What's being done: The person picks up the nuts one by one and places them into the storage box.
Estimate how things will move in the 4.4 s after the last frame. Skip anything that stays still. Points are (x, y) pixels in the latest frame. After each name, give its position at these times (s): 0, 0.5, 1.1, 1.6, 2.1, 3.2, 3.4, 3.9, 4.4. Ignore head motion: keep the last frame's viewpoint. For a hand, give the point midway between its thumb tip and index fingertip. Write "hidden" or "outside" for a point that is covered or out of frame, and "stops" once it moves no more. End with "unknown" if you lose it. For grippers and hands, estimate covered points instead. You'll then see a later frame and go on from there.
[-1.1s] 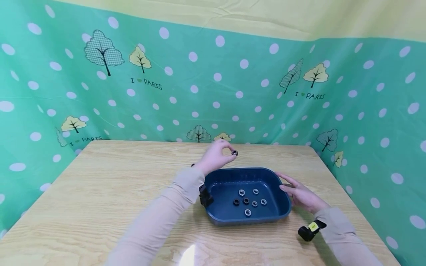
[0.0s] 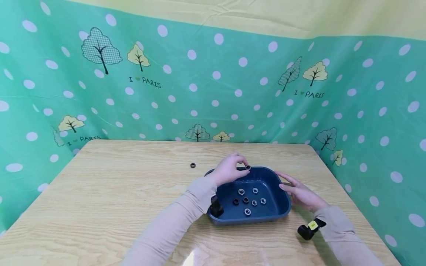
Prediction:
black hex nut: (248, 168) (249, 185) (241, 190) (238, 190) (236, 190) stops
left hand: (247, 171) (247, 189) (239, 194) (234, 193) (231, 193) (233, 193) (235, 193) (240, 186) (231, 183)

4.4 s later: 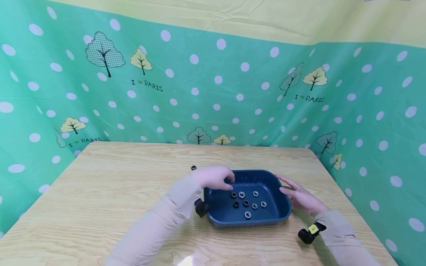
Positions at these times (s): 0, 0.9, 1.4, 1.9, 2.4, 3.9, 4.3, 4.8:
left hand: (231, 187) (210, 178) (195, 177) (182, 170) (185, 168) (189, 170) stops

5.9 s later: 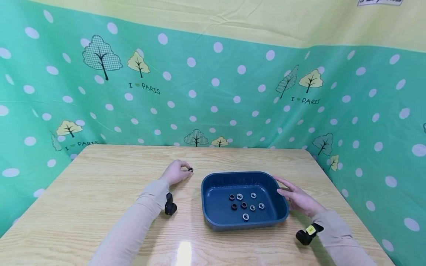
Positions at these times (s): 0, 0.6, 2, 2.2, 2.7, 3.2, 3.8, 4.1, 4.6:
black hex nut: (190, 170) (192, 163) (213, 156) (220, 155) (239, 156) (243, 162) (255, 174) (260, 180) (264, 202)
left hand: (187, 172) (189, 165) (211, 158) (218, 157) (237, 158) (241, 164) (254, 177) (259, 183) (263, 204)

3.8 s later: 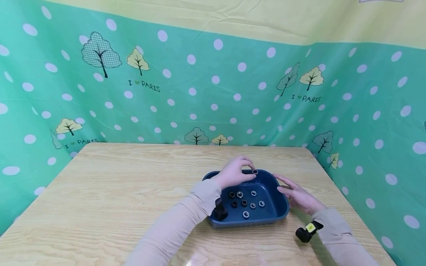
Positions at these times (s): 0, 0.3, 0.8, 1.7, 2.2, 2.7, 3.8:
black hex nut: (255, 172) (260, 178) (264, 200) (259, 215) stops
left hand: (254, 175) (260, 181) (263, 202) (257, 217) (256, 218) (256, 216) (226, 175)

